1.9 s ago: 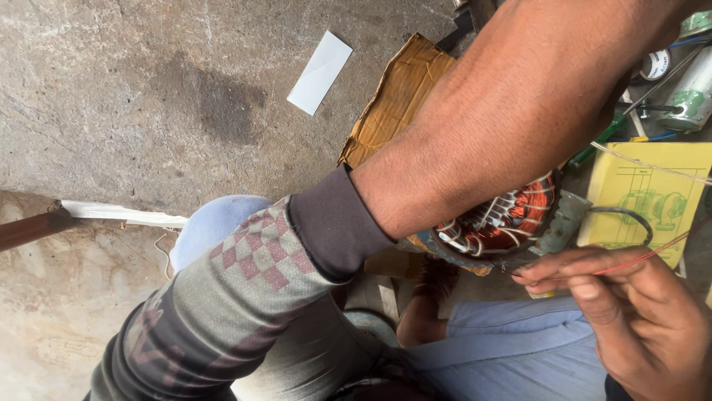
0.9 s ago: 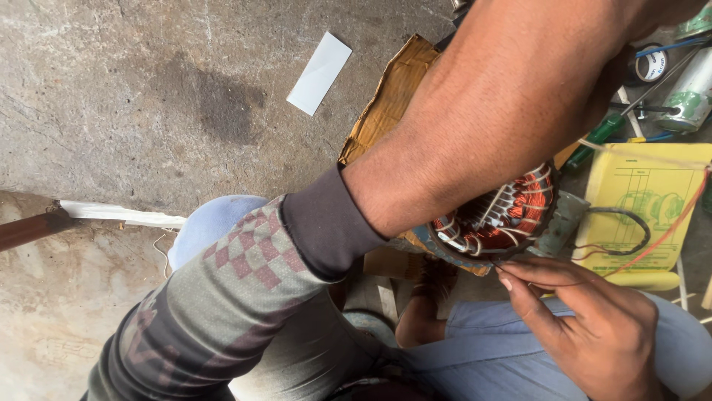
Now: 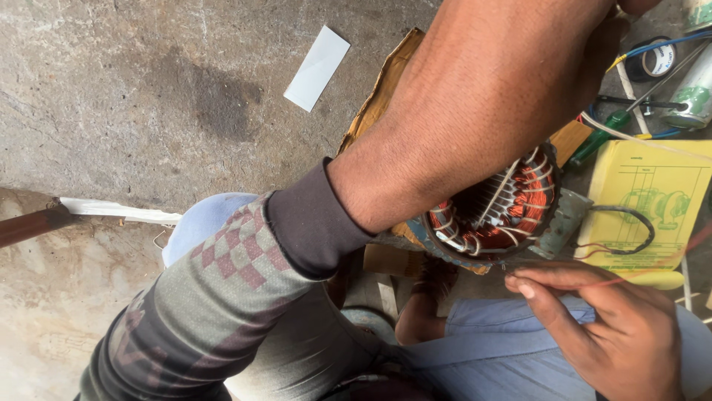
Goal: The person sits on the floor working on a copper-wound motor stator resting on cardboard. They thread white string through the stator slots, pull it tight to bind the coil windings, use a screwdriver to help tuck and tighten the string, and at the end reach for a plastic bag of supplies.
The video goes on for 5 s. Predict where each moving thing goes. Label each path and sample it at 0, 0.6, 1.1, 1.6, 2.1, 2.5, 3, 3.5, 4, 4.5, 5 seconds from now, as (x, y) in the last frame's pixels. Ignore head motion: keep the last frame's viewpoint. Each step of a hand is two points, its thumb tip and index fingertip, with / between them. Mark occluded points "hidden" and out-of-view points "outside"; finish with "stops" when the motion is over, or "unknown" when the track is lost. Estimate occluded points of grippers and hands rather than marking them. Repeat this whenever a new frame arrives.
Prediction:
white binding string: (645, 143) (645, 124) (557, 121) (601, 168) (613, 199) (675, 44) (579, 82) (705, 42) (659, 137) (519, 149) (625, 102)
red wire lacing needle: (623, 278) (622, 275) (662, 223) (617, 268) (592, 334) (609, 262) (630, 266) (655, 271) (626, 307) (646, 248) (555, 289)
left hand: (614, 27)/(624, 4) (616, 7)/outside outside outside outside outside outside outside outside outside outside
right hand: (527, 285)/(530, 268) (521, 270)/(524, 251) (523, 248)/(526, 234) (520, 246)/(525, 231) (509, 246)/(517, 246) (549, 232)/(548, 217) (530, 248)/(545, 239) (544, 266)/(557, 256) (535, 258)/(534, 243) (537, 248)/(535, 230) (532, 241)/(528, 222)

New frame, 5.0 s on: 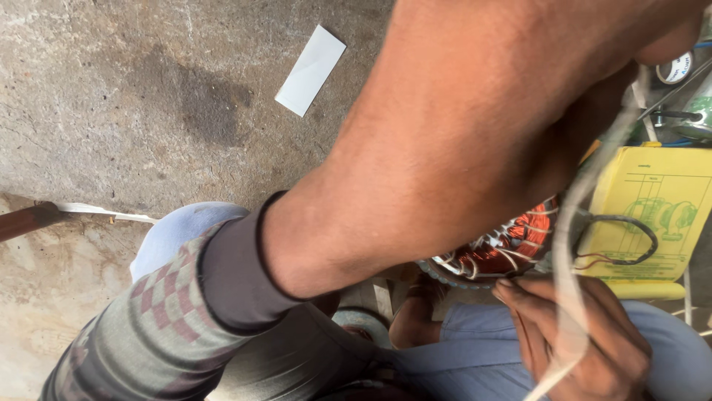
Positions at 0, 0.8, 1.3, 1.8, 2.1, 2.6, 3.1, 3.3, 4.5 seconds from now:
white binding string: (570, 234) (647, 184) (689, 140) (655, 190) (676, 181) (660, 258) (660, 285) (690, 356) outside
red wire lacing needle: (525, 340) (628, 327) (613, 295) (596, 315) (556, 291) (545, 354) (568, 348) (574, 358) outside
left hand: (575, 98)/(640, 60) (605, 97)/outside (603, 90)/outside (602, 89)/outside (605, 92)/outside (619, 159)/outside (691, 216)/outside (694, 241)/outside (587, 335)/(570, 332)
right hand: (509, 291)/(505, 278) (535, 309)/(552, 298) (513, 287)/(522, 276) (530, 280)/(529, 267) (532, 277)/(531, 264) (535, 296)/(541, 288) (549, 293)/(561, 289) (541, 294)/(556, 292) (523, 361)/(533, 358)

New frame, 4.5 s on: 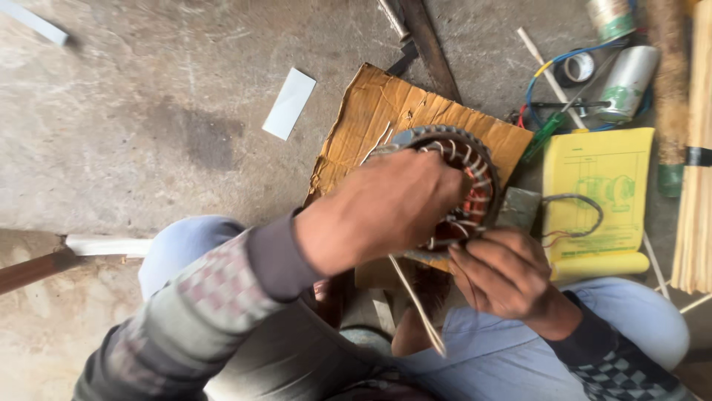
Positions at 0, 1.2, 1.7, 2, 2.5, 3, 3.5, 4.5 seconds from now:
copper-wound motor stator: (447, 189) (447, 189) (447, 189) (447, 189) (447, 189) (447, 189) (447, 189) (414, 212)
white binding string: (415, 301) (414, 343) (417, 331) (399, 331) (442, 327) (471, 337) (436, 320) (409, 344)
red wire lacing needle: (471, 290) (518, 388) (505, 330) (482, 323) (498, 332) (507, 317) (512, 326) (460, 298)
left hand: (448, 187)/(442, 191) (468, 235)/(458, 235) (468, 195)/(460, 196) (470, 214)/(465, 200) (460, 233)/(470, 201) (494, 227)/(511, 215) (493, 178)/(489, 174) (421, 305)/(420, 257)
right hand: (453, 257)/(454, 248) (487, 362)/(497, 359) (470, 286)/(480, 280) (455, 284)/(466, 279) (464, 300)/(473, 296) (474, 313)/(485, 295) (472, 312)/(483, 304) (452, 296)/(448, 289)

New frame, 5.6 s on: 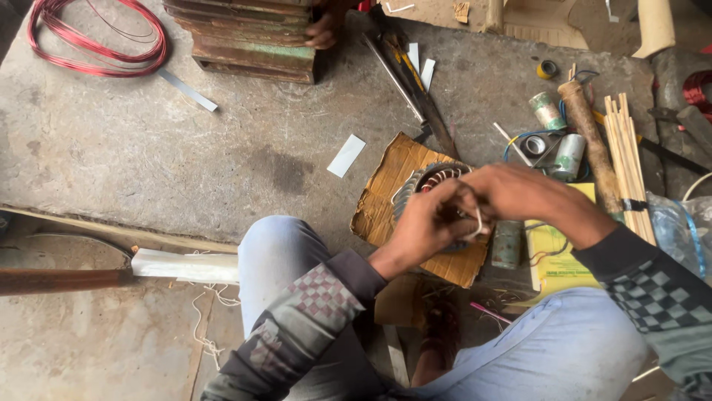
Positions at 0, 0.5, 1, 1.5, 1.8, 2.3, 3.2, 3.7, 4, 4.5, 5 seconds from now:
copper-wound motor stator: (436, 198) (450, 206) (444, 206) (442, 202) (442, 201) (444, 212) (439, 213) (442, 215) (434, 207) stops
white binding string: (476, 223) (491, 170) (460, 223) (460, 174) (434, 170) (452, 175) (463, 166) (473, 180) (446, 138) (435, 195) (435, 154)
left hand: (479, 227)/(472, 205) (467, 239)/(457, 221) (451, 247)/(458, 219) (450, 252)/(456, 218) (449, 244)/(455, 215) (469, 212)/(430, 155) (458, 199)/(438, 182) (482, 174)/(469, 187) (453, 120)/(446, 163) (462, 160)/(416, 170) (448, 136)/(409, 162)
right hand: (474, 210)/(475, 200) (514, 132)/(511, 131) (471, 197)/(462, 197) (477, 176)/(466, 191) (447, 173)/(470, 192) (462, 169)/(480, 195) (454, 186)/(480, 204) (597, 155)/(580, 158) (494, 194)/(484, 191) (554, 136)/(544, 169) (526, 112)/(515, 142)

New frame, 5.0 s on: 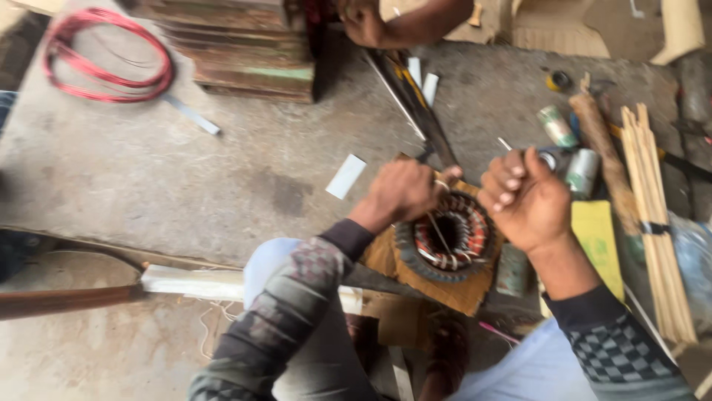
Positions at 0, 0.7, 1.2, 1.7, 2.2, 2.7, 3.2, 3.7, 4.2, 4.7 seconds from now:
white binding string: (439, 189) (435, 183) (411, 156) (407, 187) (445, 222) (452, 205) (457, 210) (441, 226) (444, 212) (442, 210)
left hand: (453, 171)/(413, 196) (449, 166)/(411, 201) (409, 125)/(415, 178) (352, 162)/(307, 170) (432, 163)/(428, 140) (471, 245)/(449, 237) (460, 258)/(448, 220) (444, 214)/(395, 190) (447, 134)/(437, 148) (438, 145)/(434, 147)
right hand: (538, 150)/(526, 181) (495, 155)/(488, 174) (443, 194)/(441, 192) (432, 198)/(428, 201) (444, 195)/(440, 201) (459, 180)/(453, 182) (470, 180)/(463, 179) (465, 188)/(457, 189) (474, 179)/(467, 181) (369, 68)/(351, 61)

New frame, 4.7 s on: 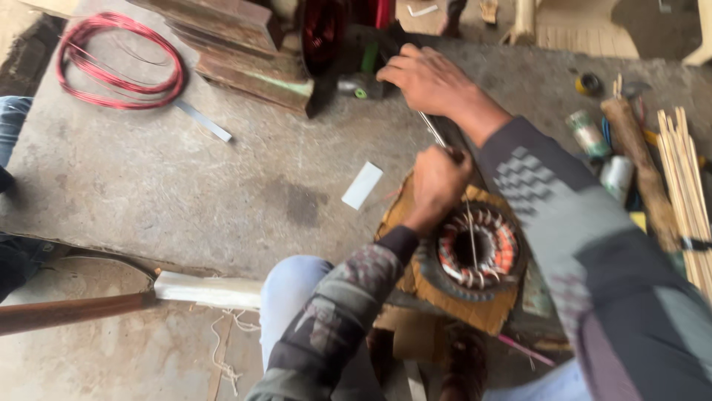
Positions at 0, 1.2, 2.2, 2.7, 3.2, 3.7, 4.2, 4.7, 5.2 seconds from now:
white binding string: (471, 228) (468, 232) (467, 225) (470, 230) (469, 234) (468, 237) (474, 238) (471, 333) (472, 341)
red wire lacing needle: hidden (363, 184) (368, 200) (370, 208) (374, 204) (370, 209) (369, 273) (368, 374) (379, 349)
green-handled mallet: (360, 85) (528, 221) (501, 255) (547, 269) (528, 272) (501, 302) (517, 282) (509, 222) (493, 255)
left hand: (466, 159)/(462, 160) (468, 158)/(452, 182) (475, 157)/(460, 177) (467, 156)/(459, 175) (464, 159)/(455, 175) (463, 157)/(451, 174) (487, 149)/(481, 165) outside/(458, 397) outside
right hand: (395, 79)/(375, 71) (507, 244)/(532, 278) (513, 247)/(514, 273) (522, 305)/(522, 309) (505, 304)/(501, 300) (496, 331)/(496, 314) (524, 312)/(519, 323) (487, 256)/(494, 285) (493, 279)/(510, 302)

